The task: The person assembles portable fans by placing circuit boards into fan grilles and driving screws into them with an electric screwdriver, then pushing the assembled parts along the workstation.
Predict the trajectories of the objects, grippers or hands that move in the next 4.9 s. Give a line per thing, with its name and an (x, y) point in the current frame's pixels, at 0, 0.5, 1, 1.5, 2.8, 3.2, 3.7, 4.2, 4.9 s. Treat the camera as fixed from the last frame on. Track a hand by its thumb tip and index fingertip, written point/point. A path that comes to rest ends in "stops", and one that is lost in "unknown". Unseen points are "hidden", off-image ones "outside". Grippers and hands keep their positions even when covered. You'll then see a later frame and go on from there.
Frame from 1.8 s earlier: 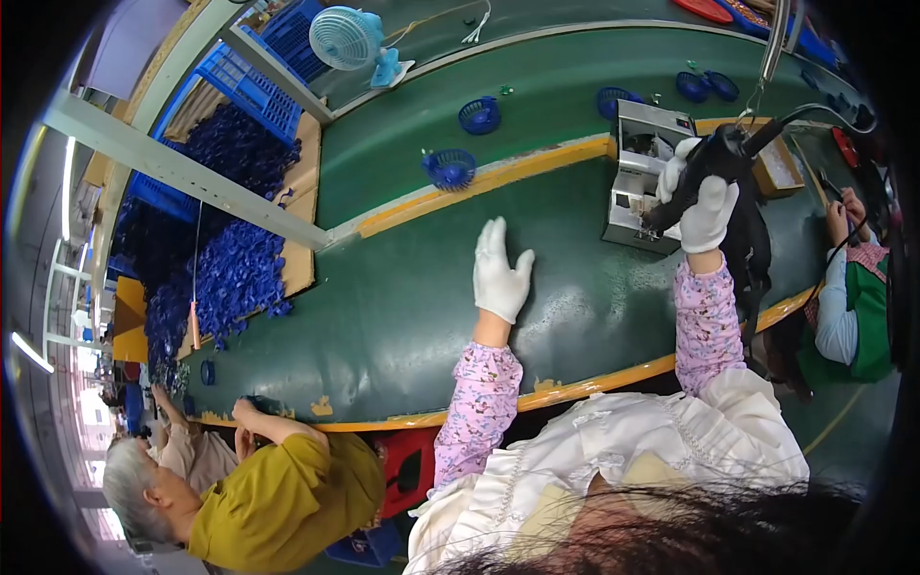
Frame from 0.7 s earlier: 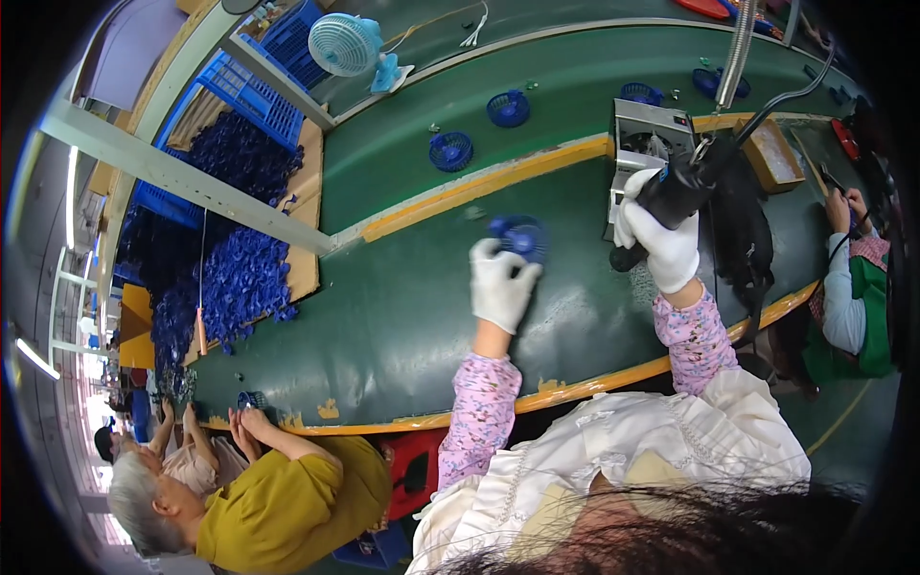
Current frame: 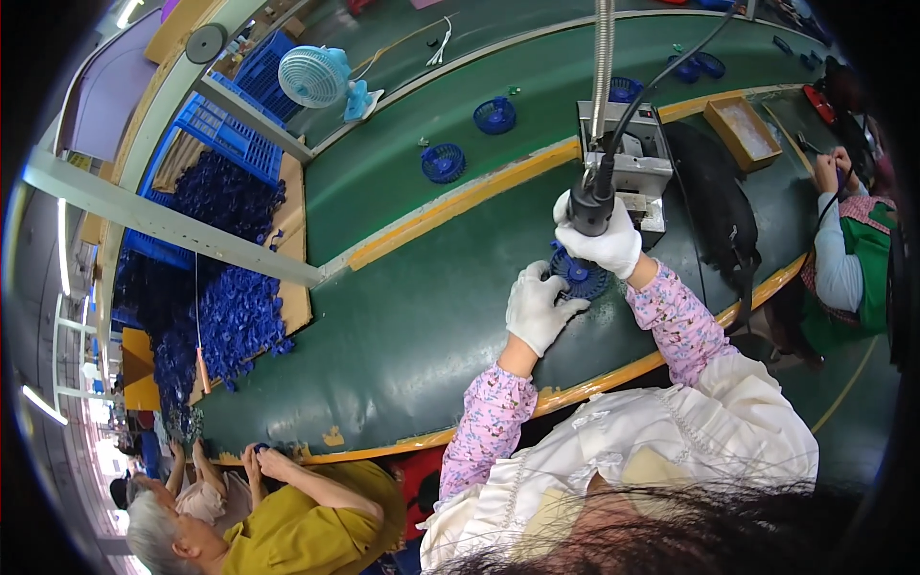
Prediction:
black electric screwdriver: (591, 206) (671, 157) (624, 196) (570, 230) (581, 199) (577, 200) (582, 205) (588, 205) (660, 150)
blue fan grille with circuit board: (579, 272) (588, 270) (581, 274) (574, 293) (510, 144) stops
blue fan grille with circuit board: hidden hidden hidden hidden hidden hidden (311, 413) (311, 413) (384, 326)
right hand: (556, 234)/(560, 218) (625, 165)/(630, 147) (568, 232)/(572, 215) (543, 265)/(541, 248) (553, 255)/(556, 256) (550, 255)/(553, 256) (553, 260)/(555, 261) (556, 261)/(559, 260) (616, 185)/(614, 158)

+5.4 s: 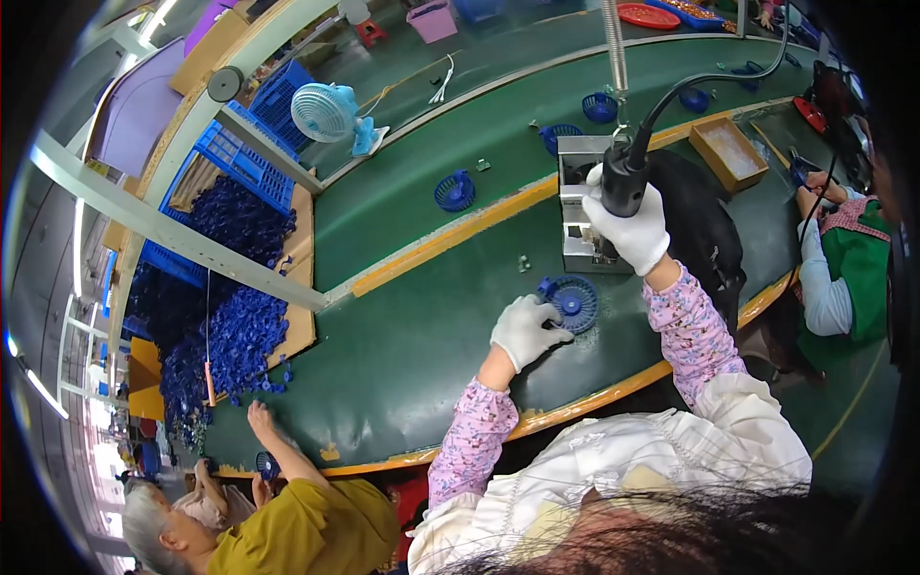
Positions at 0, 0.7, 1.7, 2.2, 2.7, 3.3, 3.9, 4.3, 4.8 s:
black electric screwdriver: (624, 178) (603, 216) (630, 181) (574, 258) (578, 268) (607, 237) (625, 187) (606, 220) (585, 239)
blue fan grille with circuit board: (571, 303) (577, 300) (569, 302) (559, 322) (555, 330) (529, 316) (405, 222) stops
blue fan grille with circuit board: hidden hidden (392, 369) (392, 369) (392, 369) (392, 369) (451, 330) (574, 300) (573, 301)
left hand: (568, 335)/(554, 324) (576, 336)/(562, 324) (581, 337)/(567, 325) (583, 336)/(570, 324) (584, 334)/(570, 322) (555, 322)/(542, 311) (473, 353)/(455, 352) (573, 333)/(558, 321) (574, 334)/(557, 322)
right hand: (584, 203)/(590, 185) (566, 240)/(569, 219) (588, 206)/(592, 186) (546, 285)/(545, 268) (548, 295)/(547, 277) (564, 274)/(564, 254) (583, 213)/(587, 193) (566, 246)/(571, 227) (554, 264)/(557, 248)

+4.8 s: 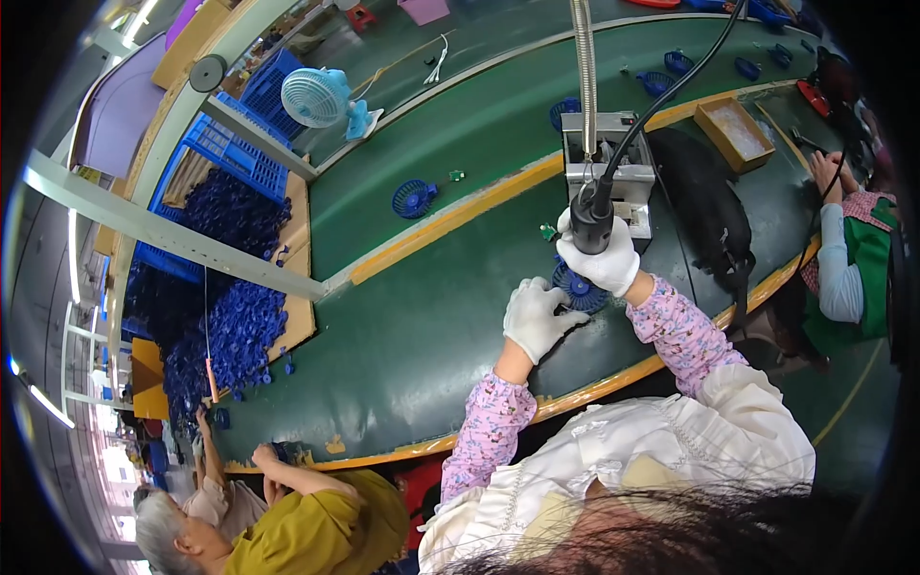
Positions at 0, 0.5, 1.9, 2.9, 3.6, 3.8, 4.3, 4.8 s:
black electric screwdriver: (591, 220) (629, 152) (634, 153) (585, 220) (624, 177) (585, 223) (566, 238) (644, 160)
blue fan grille with circuit board: (581, 286) (580, 284) (367, 238) stops
blue fan grille with circuit board: hidden hidden (384, 332) (556, 298) (552, 300) (552, 304) (554, 311) (482, 149)
left hand: (580, 318)/(562, 305) (581, 318)/(565, 307) (425, 310)/(408, 320) (572, 318)/(558, 305) (578, 318)/(563, 303) (580, 318)/(564, 304) (580, 316)/(563, 306) (542, 286)/(527, 259)
right hand: (559, 247)/(562, 230) (592, 174)/(596, 157) (593, 176)/(596, 158) (553, 248)/(555, 234) (581, 199)/(585, 180) (547, 249)/(549, 230) (539, 264)/(538, 246) (600, 174)/(605, 157)

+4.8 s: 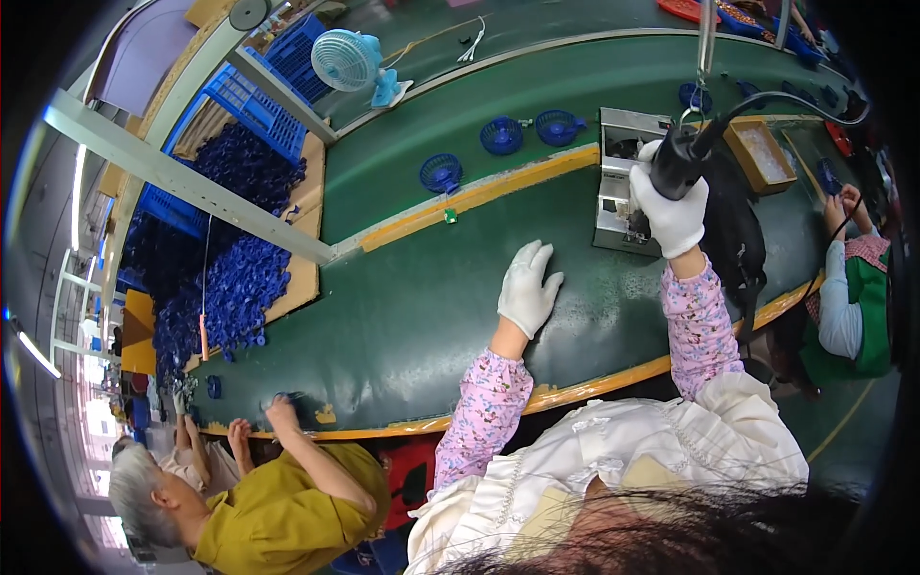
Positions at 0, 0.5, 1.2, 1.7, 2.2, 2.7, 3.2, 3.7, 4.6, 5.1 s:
black electric screwdriver: (677, 164) (671, 190) (611, 222) (609, 216) (668, 172) (582, 239) (677, 170) (660, 194) (648, 211) (646, 211)
blue fan grille with circuit board: hidden (422, 308) (577, 286) (578, 288) (589, 282) (580, 302) (509, 226) (562, 127) stops
left hand: (555, 276)/(544, 246) (415, 292)/(398, 300) (568, 307)/(556, 269) (575, 321)/(564, 298) (584, 315)/(572, 296) (587, 314)/(576, 297) (534, 273)/(521, 255) (557, 289)/(552, 275) (540, 290)/(529, 264) (540, 288)/(527, 263)
right hand: (633, 171)/(640, 156) (621, 212)/(624, 192) (570, 244)/(574, 226) (571, 235)/(576, 219) (619, 192)/(626, 174) (555, 262)/(557, 245) (624, 184)/(631, 164) (612, 213)/(618, 192) (601, 233)/(608, 210) (600, 234)/(606, 212)

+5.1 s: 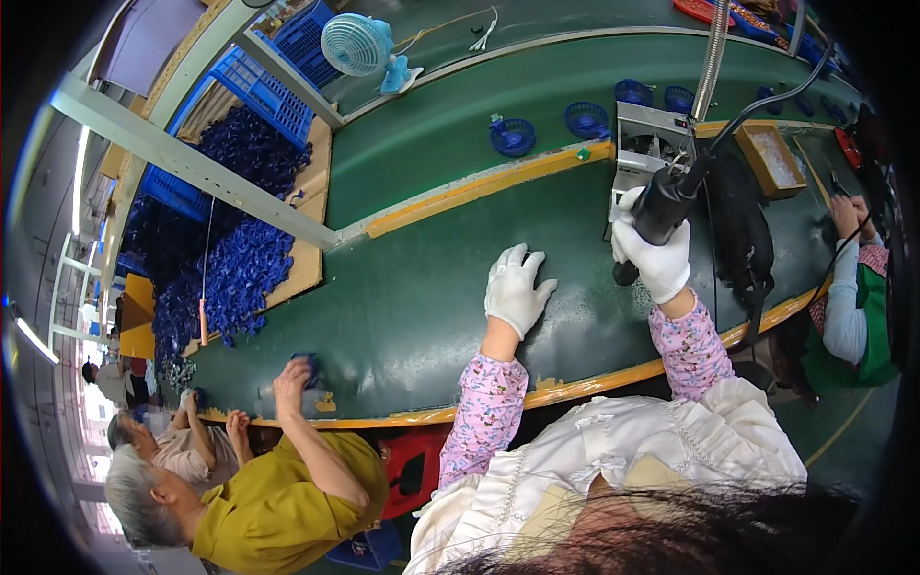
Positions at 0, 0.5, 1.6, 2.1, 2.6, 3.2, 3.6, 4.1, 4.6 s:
black electric screwdriver: (661, 207) (675, 199) (645, 199) (682, 175) (605, 239) (700, 160) (676, 198) (673, 219) (670, 220)
blue fan grille with circuit board: (305, 369) (407, 265) (622, 275) (614, 277) (605, 295) (607, 102) stops
left hand: (548, 281)/(536, 254) (435, 269)/(417, 273) (593, 314)/(580, 299) (596, 315)/(583, 300) (601, 314)/(589, 296) (563, 273)/(554, 249) (570, 281)/(566, 269) (572, 284)/(567, 273) (546, 270)/(524, 241)
right hand: (614, 227)/(621, 206) (626, 217)/(633, 194) (604, 221)/(611, 203) (636, 186)/(644, 169) (575, 259)/(577, 240) (655, 165)/(663, 150) (630, 214)/(636, 197) (623, 235)/(636, 212) (626, 236)/(633, 216)

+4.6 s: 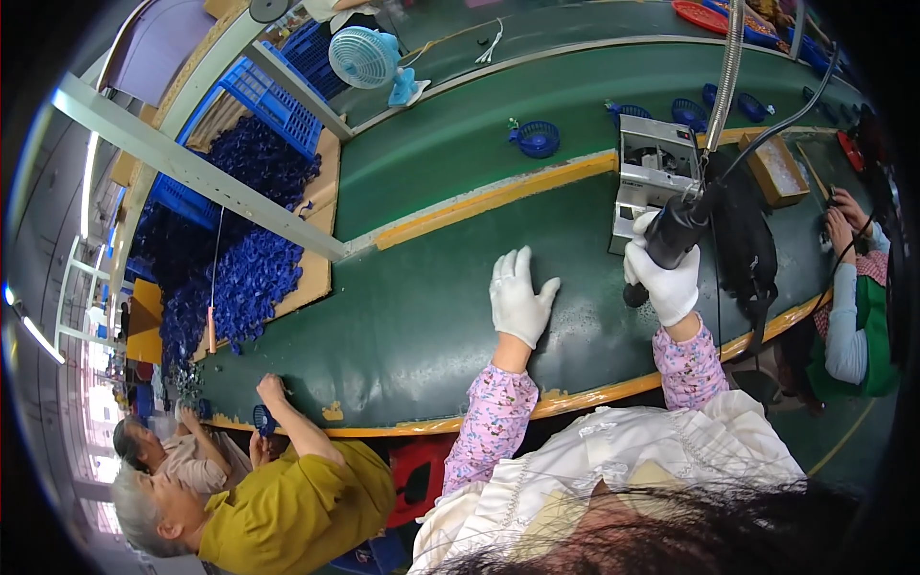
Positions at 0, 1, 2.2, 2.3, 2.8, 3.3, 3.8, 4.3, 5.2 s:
black electric screwdriver: (673, 231) (671, 235) (671, 235) (667, 236) (674, 233) (671, 220) (645, 220) (650, 221) (614, 241)
blue fan grille with circuit board: hidden hidden (372, 364) (372, 364) (418, 330) (624, 285) (624, 285) (620, 289) (610, 303)
left hand: (552, 282)/(531, 253) (554, 292)/(540, 267) (556, 291)/(540, 268) (538, 285)/(521, 265) (423, 324)/(415, 330) (595, 320)/(586, 302) (599, 322)/(587, 297) stops
right hand: (630, 248)/(637, 228) (623, 251)/(631, 232) (625, 253)/(636, 231) (624, 253)/(635, 230) (626, 249)/(637, 228) (629, 232)/(637, 212) (603, 237)/(609, 220) (611, 234)/(619, 217) (578, 260)/(584, 243)

